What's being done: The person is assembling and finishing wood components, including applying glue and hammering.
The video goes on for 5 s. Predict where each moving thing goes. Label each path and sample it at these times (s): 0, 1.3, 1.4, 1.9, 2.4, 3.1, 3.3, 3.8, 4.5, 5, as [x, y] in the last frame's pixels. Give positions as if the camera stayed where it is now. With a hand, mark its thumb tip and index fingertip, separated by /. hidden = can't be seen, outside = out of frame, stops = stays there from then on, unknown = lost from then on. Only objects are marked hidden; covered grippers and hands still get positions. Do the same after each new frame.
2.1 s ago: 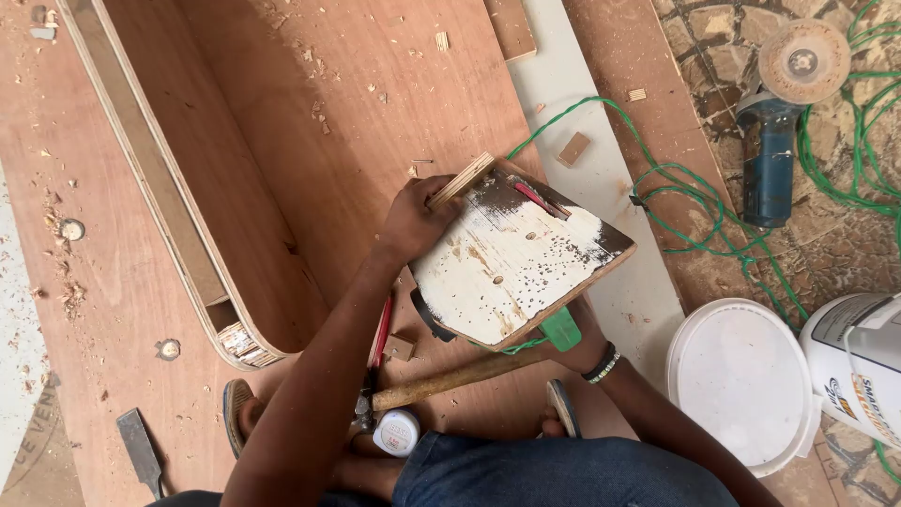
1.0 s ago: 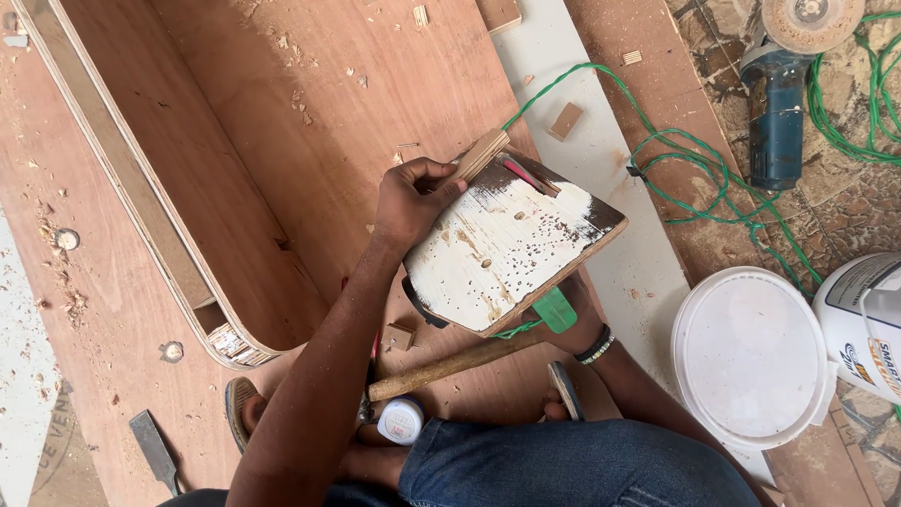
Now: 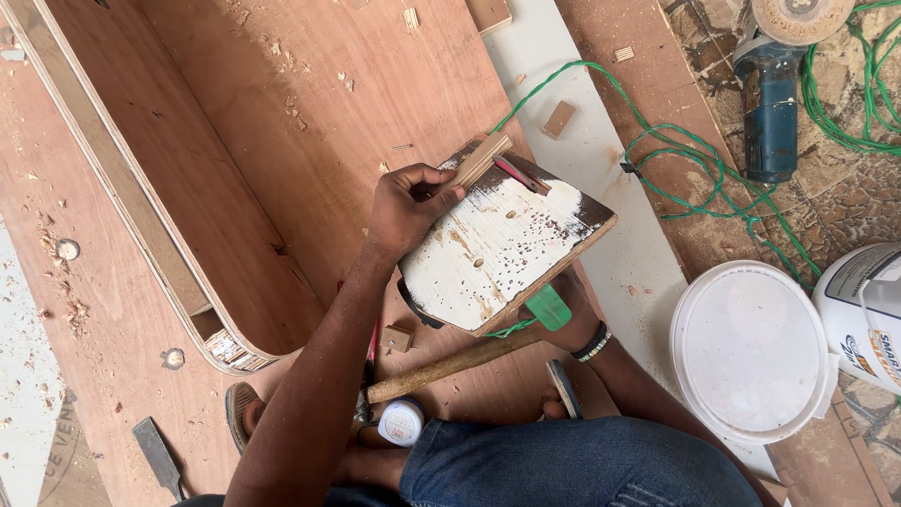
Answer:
short plywood strip: [476, 163] [361, 178] [363, 182] [315, 190] stops
small plywood block: hidden [532, 96] [532, 96] [593, 103] [710, 243] [248, 257] [247, 261] [252, 260] [261, 251] [276, 243]
long plywood panel with rounded corner: [169, 183] [169, 183] [169, 183] [169, 183] [169, 183] [194, 175] [197, 179] [188, 177] [192, 166] [180, 140]
left hand: [462, 191]/[454, 179] [366, 193]/[355, 186] [368, 206]/[356, 199] [381, 238]/[378, 230] [360, 246]/[366, 246] [260, 247]/[267, 257] [257, 244]/[263, 259] [257, 247]/[261, 260] [262, 242]/[264, 251] [238, 214]/[266, 218]
right hand: [520, 307]/[522, 282] [583, 268]/[575, 255] [596, 200]/[594, 178] [583, 108]/[597, 96] [672, 258]/[683, 201] [277, 256]/[260, 239] [277, 261]/[258, 243] [281, 259]/[262, 241] [287, 253]/[274, 231] [304, 254]/[302, 225]

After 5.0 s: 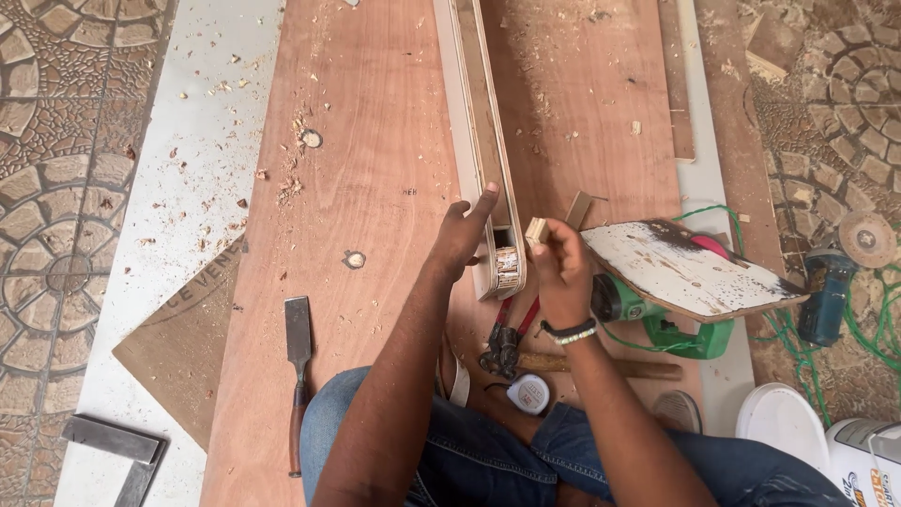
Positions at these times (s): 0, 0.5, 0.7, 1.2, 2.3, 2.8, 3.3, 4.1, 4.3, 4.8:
small plywood block: [536, 230] [541, 277] [542, 263] [565, 278] hidden hidden hidden [579, 129] [566, 131] [513, 260]
long plywood panel with rounded corner: [472, 120] [469, 36] [454, 22] [476, 89] [512, 143] [509, 146] [418, 139] [196, 173] [208, 187] [250, 175]
left hand: [498, 193]/[462, 207] [518, 212]/[488, 200] [490, 210]/[483, 213] [460, 198]/[472, 214] [469, 187]/[485, 211] [479, 184]/[483, 193] [383, 177]/[390, 184] [249, 187]/[279, 200] [265, 159]/[282, 200] [479, 181]/[451, 149]
right hand: [535, 249]/[541, 229] [544, 282]/[538, 272] [544, 269]/[540, 260] [570, 284]/[566, 268] unknown

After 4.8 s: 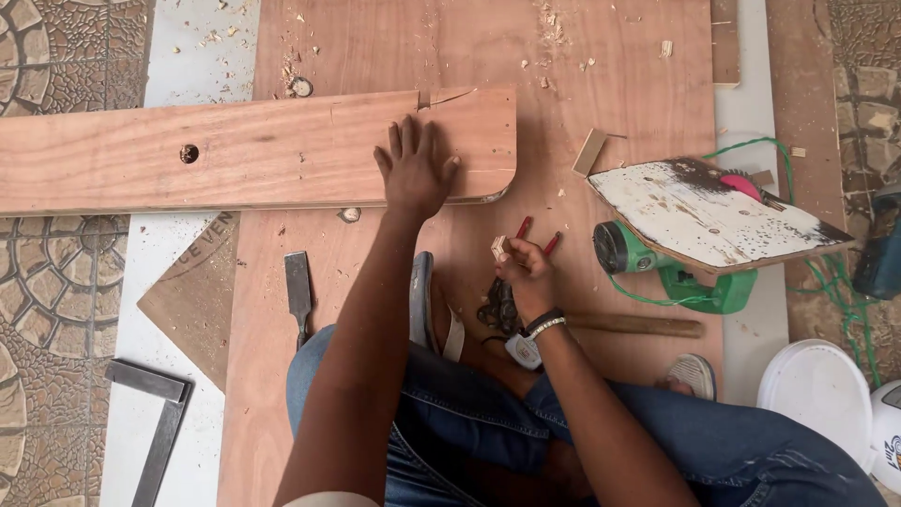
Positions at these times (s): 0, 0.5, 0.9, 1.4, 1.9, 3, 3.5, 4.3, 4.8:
small plywood block: [500, 248] [498, 222] [547, 273] [546, 278] [488, 280] [462, 232] [455, 226] [464, 224] [465, 224]
long plywood panel with rounded corner: [225, 152] [245, 176] [212, 185] [219, 169] stops
left hand: [458, 160]/[425, 122] [464, 153]/[426, 113] [458, 165]/[416, 124] outside [461, 266]/[453, 228] [460, 246]/[444, 242] [463, 234]/[450, 242] [462, 224]/[455, 235] [461, 224]/[460, 236]
right hand: [506, 254]/[510, 242] [497, 235]/[509, 218] [547, 275]/[552, 259] [543, 280]/[549, 264] [490, 286]/[491, 267] [468, 243]/[475, 234] [467, 233]/[471, 228] [471, 231]/[474, 229] [472, 223]/[474, 229]

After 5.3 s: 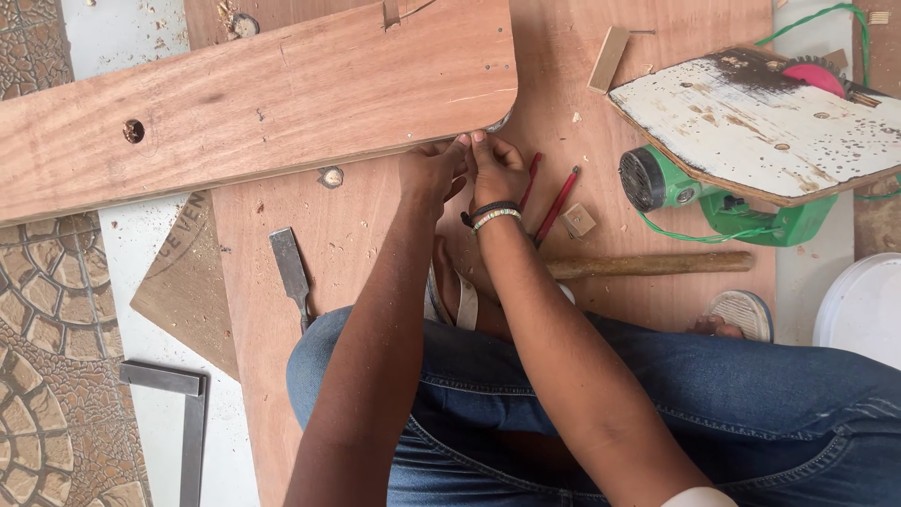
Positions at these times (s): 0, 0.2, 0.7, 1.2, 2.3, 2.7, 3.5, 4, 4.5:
small plywood block: [470, 135] [469, 139] [513, 171] [517, 217] outside outside outside [749, 198] [487, 76]
wooden glue stick: hidden hidden outside outside outside outside outside outside [672, 219]
left hand: [467, 135]/[464, 151] [464, 140]/[464, 149] [504, 175]/[512, 171] [520, 215]/[527, 209] outside outside outside [734, 219]/[742, 187] [484, 91]/[491, 43]
right hand: [482, 132]/[484, 137] [482, 139]/[487, 143] outside outside outside outside outside outside [710, 270]/[670, 236]

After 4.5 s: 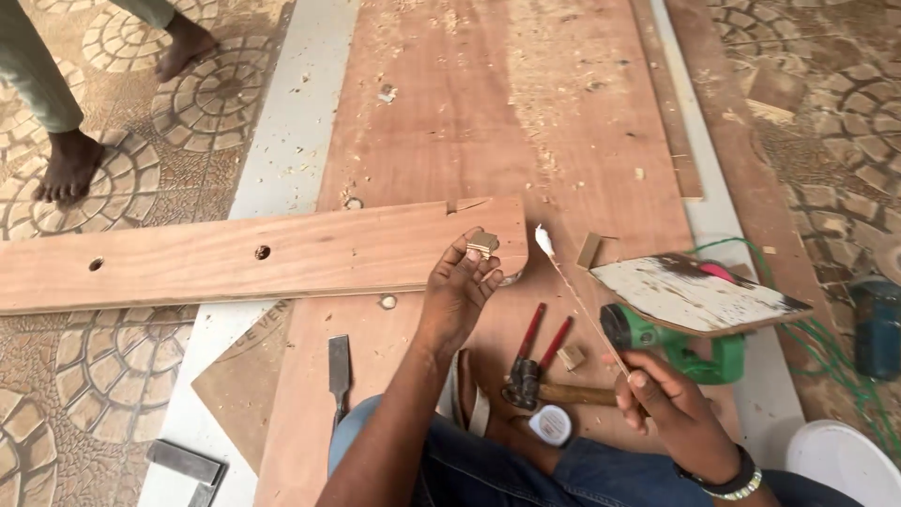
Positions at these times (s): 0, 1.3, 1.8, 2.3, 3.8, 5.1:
small plywood block: [481, 245] [481, 237] [509, 259] [495, 251] [471, 239] [494, 266]
wooden glue stick: [588, 320] [537, 299] [546, 317] [563, 312] [581, 303] [572, 298]
left hand: [479, 251]/[484, 231] [483, 250]/[473, 238] [501, 268]/[508, 254] [498, 267]/[490, 252] [467, 253]/[463, 229] [490, 283]/[480, 240]
right hand: [634, 375]/[607, 356] [576, 362]/[560, 338] [574, 348]/[549, 334] [590, 352]/[568, 336] [607, 339]/[591, 321] [617, 350]/[612, 324]

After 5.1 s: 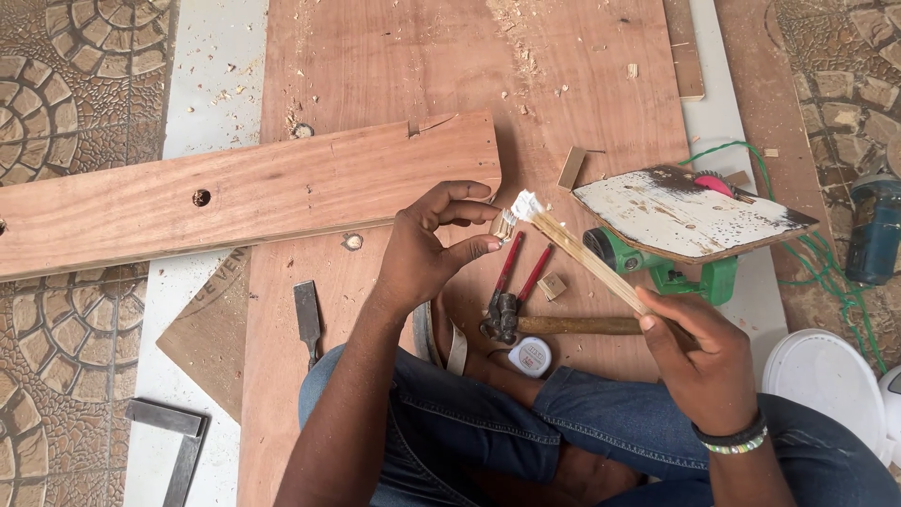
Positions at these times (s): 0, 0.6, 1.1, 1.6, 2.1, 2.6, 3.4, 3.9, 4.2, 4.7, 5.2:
small plywood block: [504, 225] [501, 224] [498, 231] [490, 216] [487, 215] [484, 211] [489, 216] [492, 216] [479, 211] [496, 214] [445, 236]
wooden glue stick: [598, 268] [575, 278] [583, 278] [557, 284] [554, 286] [549, 284] [550, 285] [567, 298] [568, 297] [561, 279] outside
left hand: [500, 246]/[487, 193] [497, 242]/[487, 192] [487, 242]/[494, 195] [477, 224]/[490, 199] [485, 226]/[480, 190] [480, 222]/[472, 189] [490, 232]/[483, 200] [484, 227]/[476, 194] [474, 222]/[466, 192] [485, 230]/[479, 199] [431, 243]/[428, 222]
right hand: [646, 320]/[643, 290] [632, 335]/[621, 305] [636, 335]/[624, 305] [599, 336]/[586, 310] [593, 341]/[585, 315] [594, 341]/[586, 313] [595, 342]/[587, 312] [600, 334]/[577, 325] [605, 337]/[580, 329] [612, 328]/[588, 319] outside

